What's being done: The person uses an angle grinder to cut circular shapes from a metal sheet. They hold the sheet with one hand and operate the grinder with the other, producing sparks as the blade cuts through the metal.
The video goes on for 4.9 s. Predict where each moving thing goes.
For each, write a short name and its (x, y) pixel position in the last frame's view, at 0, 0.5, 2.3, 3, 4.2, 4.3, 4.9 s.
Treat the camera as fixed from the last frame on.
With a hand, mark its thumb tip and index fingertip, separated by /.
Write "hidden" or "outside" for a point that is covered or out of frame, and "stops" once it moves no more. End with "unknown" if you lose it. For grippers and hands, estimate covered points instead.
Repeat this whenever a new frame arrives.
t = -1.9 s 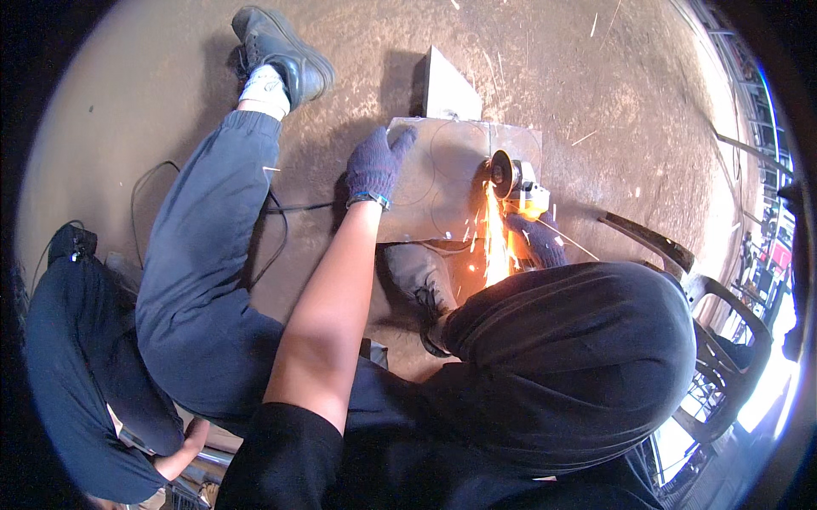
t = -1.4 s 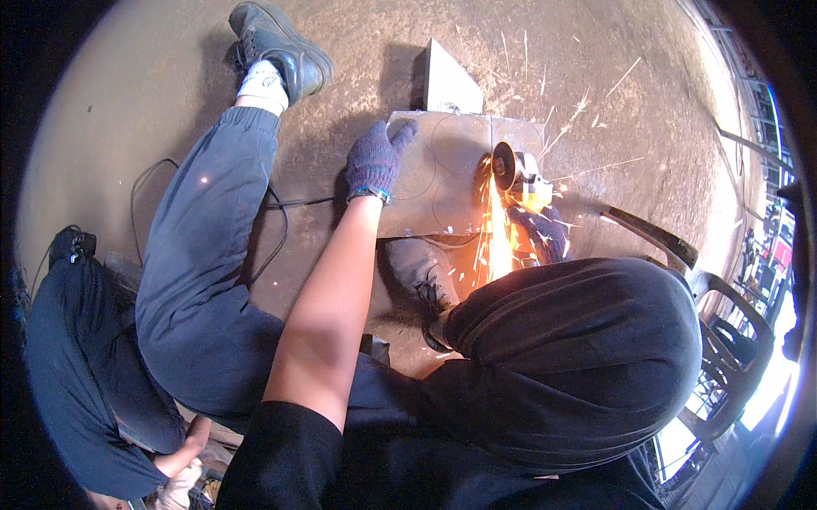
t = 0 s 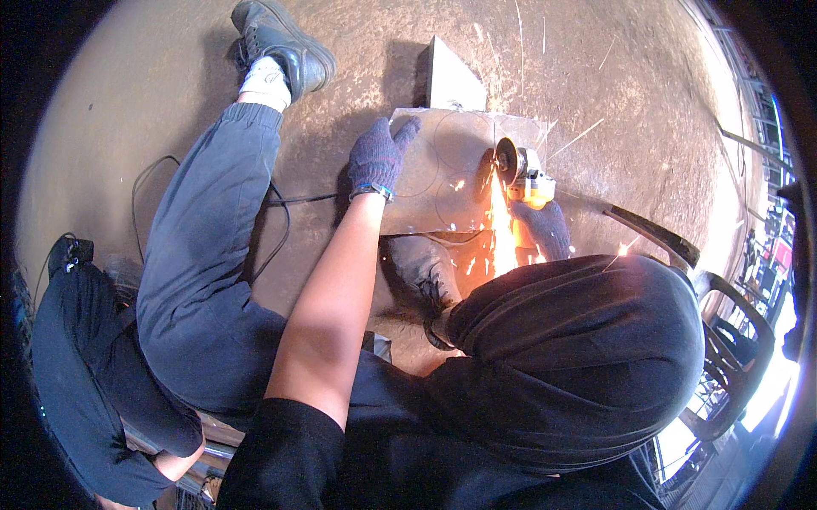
yellow angle grinder: (535, 194) (535, 194) (532, 210) (533, 206) (556, 233) (552, 233) (556, 215)
left hand: (417, 123)/(389, 127) (418, 124)/(390, 128) (400, 128)/(376, 140) stops
right hand: (513, 207)/(518, 205) (513, 208)/(519, 208) (517, 223)/(521, 215) (514, 218)/(517, 211) (544, 239)/(543, 230) (536, 239)/(538, 230) (545, 225)/(545, 215)

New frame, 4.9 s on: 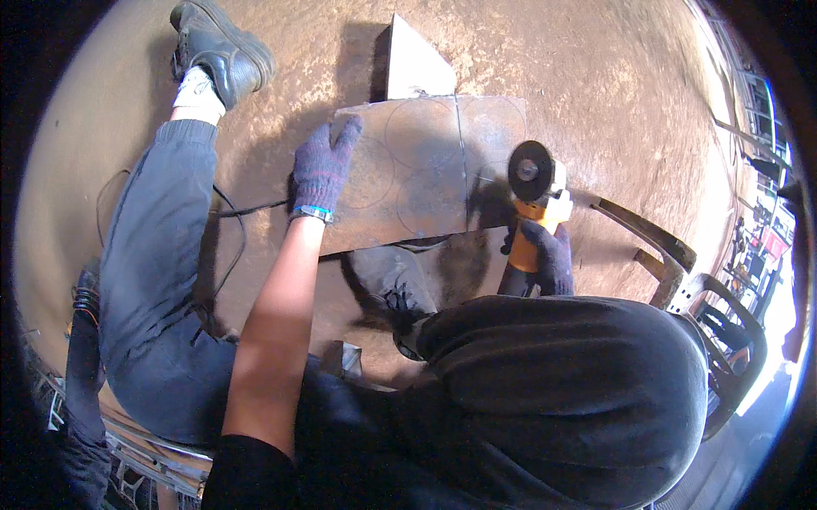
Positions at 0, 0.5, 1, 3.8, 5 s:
yellow angle grinder: (537, 214) (587, 224) (580, 222) hidden (516, 237)
metal sheet marked with circles: (425, 171) (427, 170) (423, 171) (384, 135) (382, 143)
left hand: (358, 122)/(334, 137) (356, 120)/(334, 133) (356, 118)/(334, 135) (282, 189)/(267, 173) (266, 190)/(258, 185)
right hand: (525, 226)/(526, 213) (584, 232)/(570, 215) (577, 232)/(562, 215) unknown

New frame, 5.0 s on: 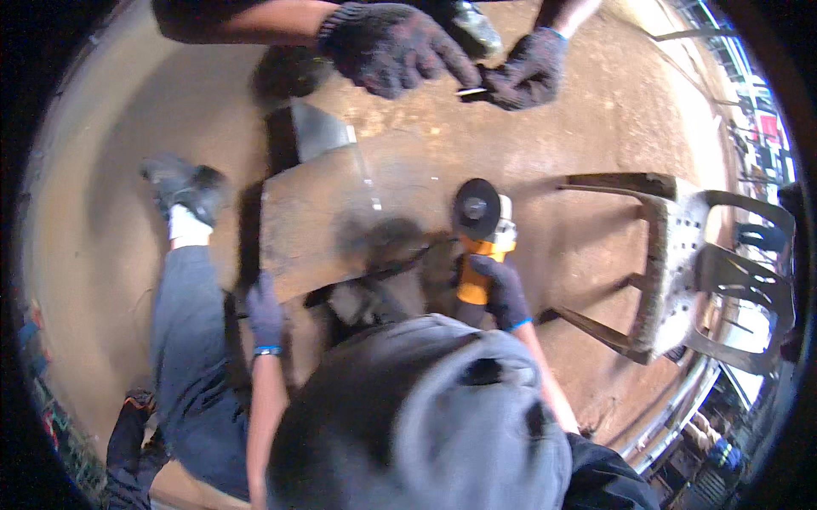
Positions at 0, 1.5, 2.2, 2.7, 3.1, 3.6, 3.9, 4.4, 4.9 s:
yellow angle grinder: (481, 251) (450, 241) (502, 217) (503, 195) (504, 194) (503, 193) stops
left hand: (266, 282)/(262, 280) (268, 296)/(261, 276) (270, 304)/(261, 274) (269, 305)/(263, 274) (273, 280)/(266, 286) (277, 290)/(262, 279) (273, 290)/(261, 275) (275, 290)/(263, 275) (271, 298)/(266, 273)
right hand: (473, 262)/(468, 247) (437, 254)/(434, 240) (482, 229)/(482, 214) (483, 208)/(485, 194) (483, 204)/(486, 189) (483, 202)/(486, 188) (484, 202)/(487, 188) (483, 198)/(484, 189) (483, 194)/(483, 186)

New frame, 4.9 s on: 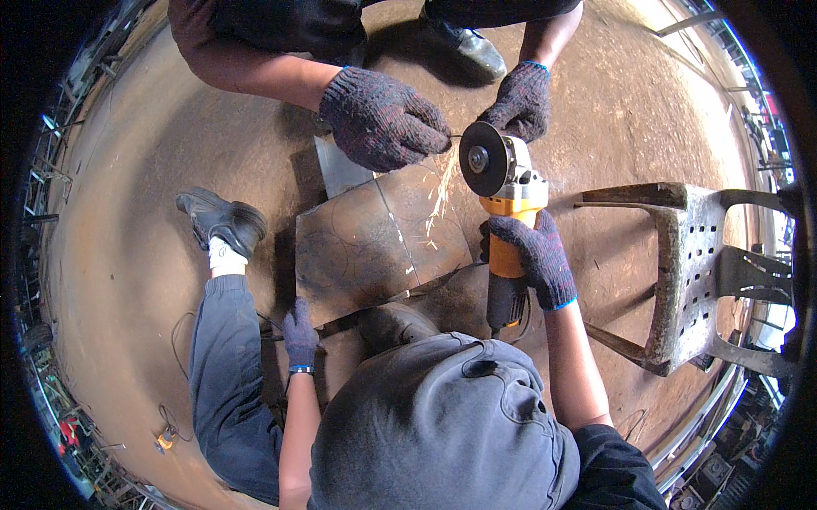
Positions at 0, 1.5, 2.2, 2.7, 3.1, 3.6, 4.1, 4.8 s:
yellow angle grinder: (513, 214) (511, 205) (509, 203) (508, 201) (507, 198) (506, 197) (504, 195) (502, 192)
left hand: (305, 322)/(301, 299) (302, 304)/(299, 304) (301, 304)/(300, 308) (304, 303)/(299, 309) (308, 305)/(298, 307) (306, 305)/(299, 307) (310, 322)/(300, 298) (302, 301)/(301, 308)
right hand: (492, 224)/(494, 214) (492, 213)/(492, 205) (491, 211)/(490, 203) (489, 208)/(490, 204) (488, 205)/(487, 205) (487, 203)/(487, 201) stops

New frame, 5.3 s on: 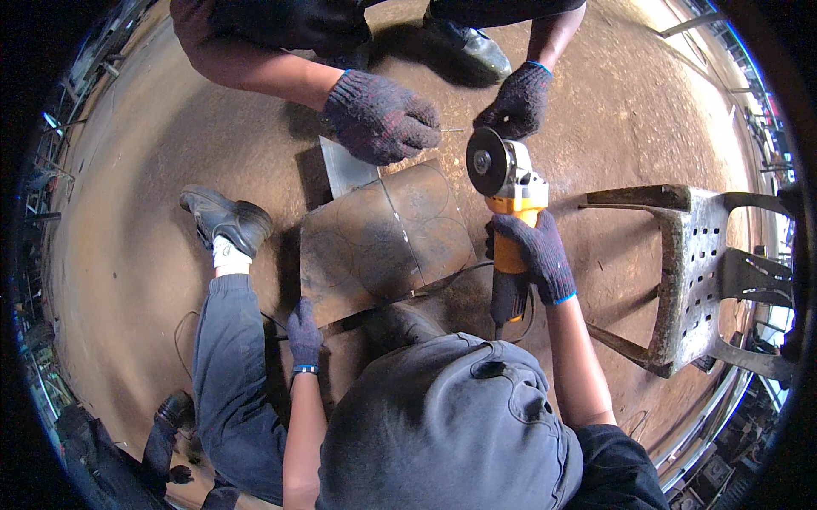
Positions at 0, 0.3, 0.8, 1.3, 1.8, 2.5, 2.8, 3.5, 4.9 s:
yellow angle grinder: (516, 214) (515, 258) (504, 246) (511, 247) (521, 264) (550, 264) (540, 264) (531, 263) (540, 258)
metal sheet marked with circles: (382, 244) (382, 245) (391, 240) (393, 242) (390, 243) (390, 243) (391, 242) (387, 242) (328, 218)
left hand: (309, 303)/(304, 305) (312, 315)/(301, 304) (312, 289)/(304, 292) (315, 296)/(321, 302) (277, 280)/(282, 279) (303, 271)/(306, 285) (304, 290)/(293, 270) (304, 279)/(294, 270) (292, 236)/(297, 236)
right hand: (495, 222)/(498, 217) (496, 268)/(502, 256) (492, 263)/(496, 254) (503, 256)/(505, 251) (510, 275)/(514, 263) (545, 273)/(539, 265) (538, 271)/(529, 262) (527, 271)/(521, 261) (540, 267)/(532, 259)

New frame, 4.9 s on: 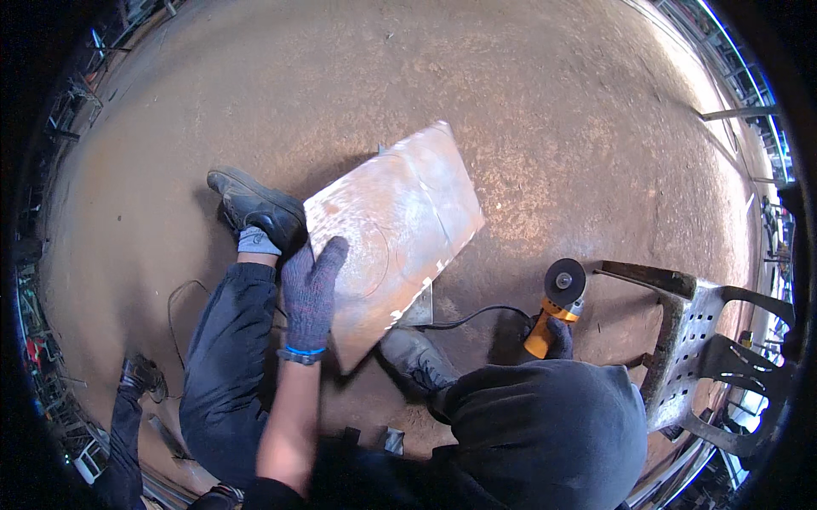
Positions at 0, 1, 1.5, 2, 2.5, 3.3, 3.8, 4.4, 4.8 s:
yellow angle grinder: (554, 312) (567, 242) (573, 205) (554, 145) (544, 156) (446, 153) (484, 224) (514, 255) (490, 252)
metal sheet marked with circles: (383, 236) (395, 285) (395, 285) (395, 285) (395, 285) (395, 285) (378, 208) (373, 187) (368, 196)
left hand: (344, 245)/(343, 243) (144, 426)/(162, 404) (208, 206)/(204, 211) (192, 202)/(192, 194) (231, 162)/(238, 141) (304, 194)/(307, 196) (390, 276)/(389, 275) (374, 246)/(364, 225) (362, 259)/(361, 236)
right hand: (552, 321)/(545, 311) (546, 257)/(546, 243) (480, 166)/(484, 156) (502, 165)/(506, 160) (524, 173)/(528, 166) (426, 171)/(439, 166) (468, 237)/(477, 226) (496, 268)/(502, 250) (470, 266)/(481, 244)

